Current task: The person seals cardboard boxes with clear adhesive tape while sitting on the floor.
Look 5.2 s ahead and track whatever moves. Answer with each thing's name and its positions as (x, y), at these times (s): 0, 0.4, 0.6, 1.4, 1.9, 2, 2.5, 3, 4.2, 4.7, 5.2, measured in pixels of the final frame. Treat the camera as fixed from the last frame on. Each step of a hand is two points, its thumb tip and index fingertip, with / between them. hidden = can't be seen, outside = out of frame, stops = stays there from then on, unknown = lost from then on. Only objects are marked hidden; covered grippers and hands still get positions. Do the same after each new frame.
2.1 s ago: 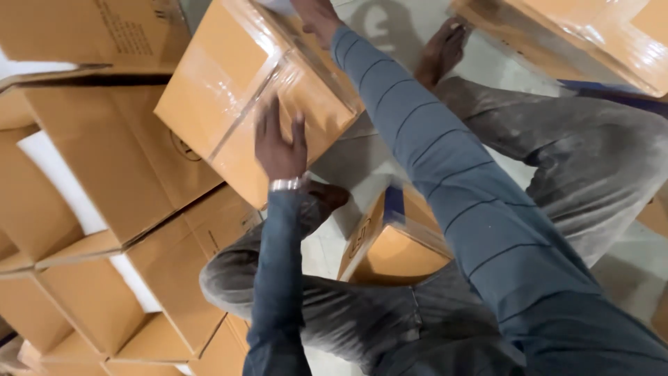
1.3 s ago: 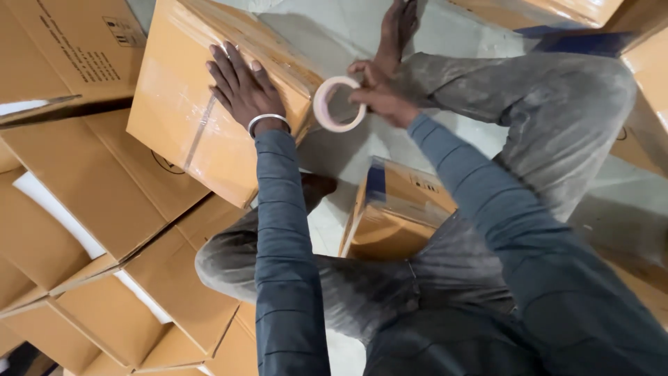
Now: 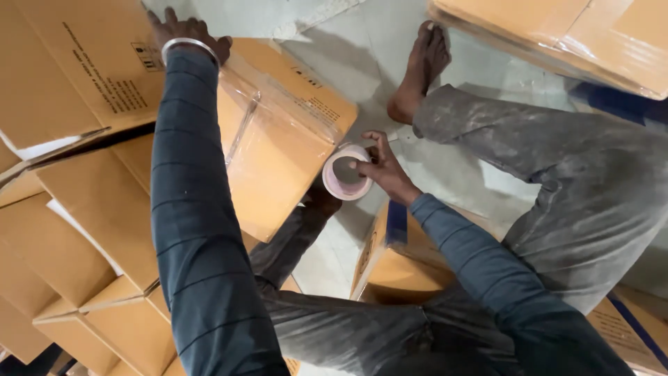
taped brown cardboard box: (266, 131) (244, 134) (237, 138) (245, 123) (248, 116) (249, 120) (254, 119) (250, 119) (226, 126) (227, 140) (212, 163)
roll of clear tape: (348, 173) (344, 170) (342, 165) (333, 170) (341, 167) (341, 170) (339, 169) (337, 168) (383, 183) (408, 172) (368, 171)
left hand: (229, 35)/(202, 19) (340, 134)/(332, 126) (341, 125)/(324, 130) (345, 130)/(339, 119) (332, 130)/(328, 116) (333, 132)/(327, 119) (341, 135)/(336, 125) (337, 131)/(335, 124) (318, 122)/(317, 115) (301, 137)/(301, 111) (278, 197)/(225, 195)
right hand: (354, 166)/(364, 135) (350, 158)/(357, 131) (365, 133)/(344, 136) (340, 142)/(327, 141) (337, 142)/(327, 140) (341, 142)/(330, 138) (346, 141)/(337, 139) (343, 140)/(338, 141) (379, 151)/(378, 144) (404, 136)/(406, 131) (359, 144)/(369, 137)

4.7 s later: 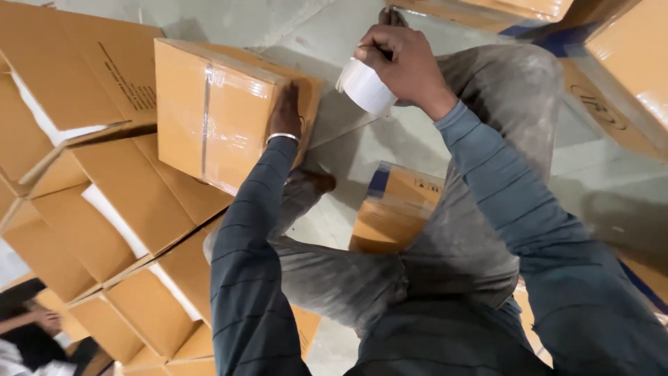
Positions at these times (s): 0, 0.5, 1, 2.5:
taped brown cardboard box: (232, 115) (198, 138) (200, 123) hidden
roll of clear tape: (367, 87) (332, 87) (328, 108) (237, 226)
left hand: (297, 112)/(296, 87) (275, 157)/(227, 152) (256, 137)/(220, 142) (268, 374)/outside
right hand: (357, 50)/(362, 50) (320, 58)/(329, 54) (314, 78)/(319, 79) (212, 223)/(220, 211)

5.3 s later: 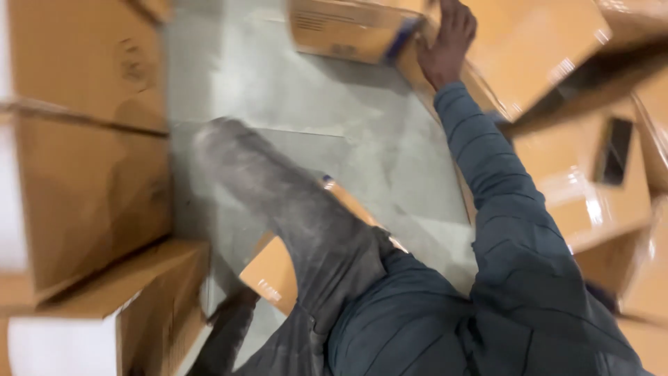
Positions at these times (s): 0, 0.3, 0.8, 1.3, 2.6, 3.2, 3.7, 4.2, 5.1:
black smartphone: (614, 150) (616, 132) (612, 126) (436, 10) hidden hidden hidden hidden (340, 103)
cardboard box with white foam lining: (104, 319) (168, 261) (122, 289) (89, 337) outside (167, 363) (177, 375) outside (183, 332)
left hand: (161, 329)/(150, 325) (266, 166)/(254, 157) (188, 269)/(169, 268) (127, 366)/(118, 371) (234, 337)/(234, 346) (245, 332)/(243, 339) (235, 345)/(232, 347) (222, 362)/(224, 363) (172, 341)/(143, 353)
right hand: (422, 33)/(450, 0) (595, 155)/(657, 148) (582, 150)/(615, 145) (423, 21)/outside (119, 371)/outside (221, 328)/(161, 354) (221, 321)/(163, 352) (212, 300)/(168, 354) (188, 314)/(177, 331)

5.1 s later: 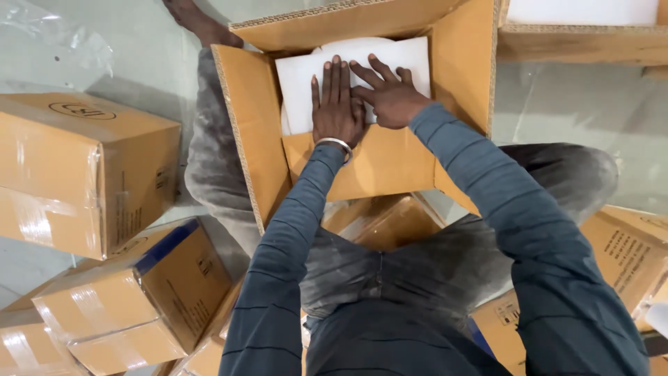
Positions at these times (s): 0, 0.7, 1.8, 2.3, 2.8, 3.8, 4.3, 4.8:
cardboard box with white foam lining: (360, 110) (359, 106) (352, 98) (354, 116) (356, 117) (350, 117) (342, 119) (343, 117)
left hand: (356, 100)/(342, 62) (351, 96)/(333, 67) (352, 92)/(334, 59) (367, 139)/(361, 132) (374, 144)/(369, 135) (343, 118)/(329, 85) (352, 123)/(335, 87) (351, 119)/(344, 88)
right hand: (379, 113)/(355, 95) (359, 104)/(360, 73) unknown

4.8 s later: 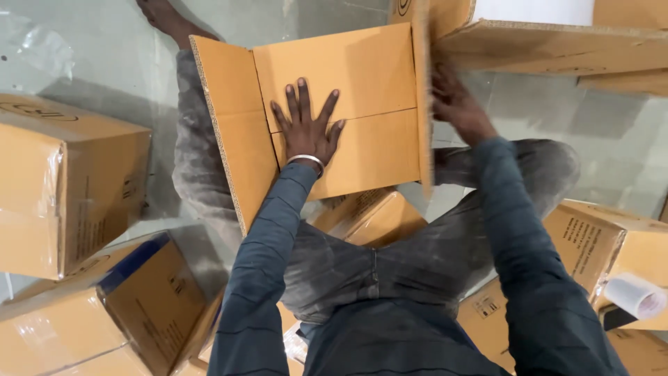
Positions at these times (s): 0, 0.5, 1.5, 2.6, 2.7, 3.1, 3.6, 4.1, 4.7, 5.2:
cardboard box with white foam lining: (334, 117) (335, 121) (325, 97) (321, 99) (318, 100) (316, 98) (312, 91) (306, 93) (298, 90) (296, 94)
left hand: (343, 119)/(336, 88) (347, 124)/(341, 95) (309, 94)/(262, 58) (312, 86)/(277, 40) (312, 88)/(277, 42) (297, 119)/(256, 99) (270, 86)/(212, 64) (273, 106)/(200, 104) (268, 99)/(217, 96) (270, 90)/(205, 95)
right hand: (431, 98)/(445, 63) (378, 107)/(415, 49) (354, 110)/(411, 74) (341, 109)/(369, 31) (341, 109)/(354, 23) (341, 101)/(340, 24) (334, 111)/(363, 50) (338, 115)/(367, 54) (320, 78)/(325, 82) (304, 61)/(314, 76)

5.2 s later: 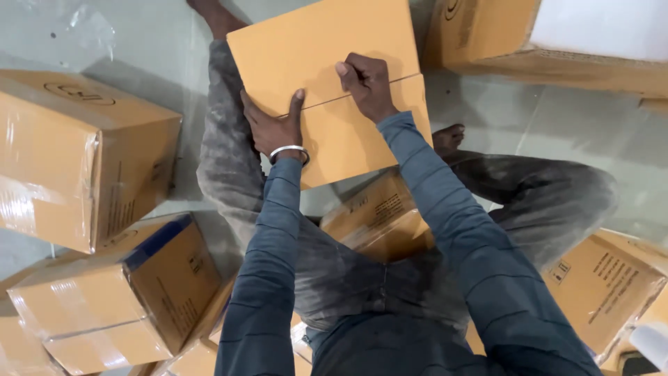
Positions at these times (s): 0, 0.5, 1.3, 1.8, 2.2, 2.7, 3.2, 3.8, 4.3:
roll of clear tape: (651, 343) (651, 343) (651, 343) (651, 343) outside outside (403, 112) (314, 90) (315, 89)
cardboard box with white foam lining: (332, 94) (344, 83) (347, 88) (327, 78) (327, 81) (316, 67) (330, 86) (351, 98) (351, 107)
left hand: (305, 88)/(240, 88) (314, 87)/(244, 81) (294, 89)/(262, 83) (275, 84)/(244, 88) (279, 79)/(252, 99) (267, 67)/(238, 66) (276, 71)/(248, 67) (287, 75)/(268, 61) (286, 88)/(284, 78)
right hand: (345, 62)/(353, 78) (405, 83)/(415, 74) (414, 84)/(429, 80) (452, 142)/(471, 110) (657, 319)/outside outside (380, 145)/(385, 123) (311, 108)/(309, 80) (298, 109)/(300, 82)

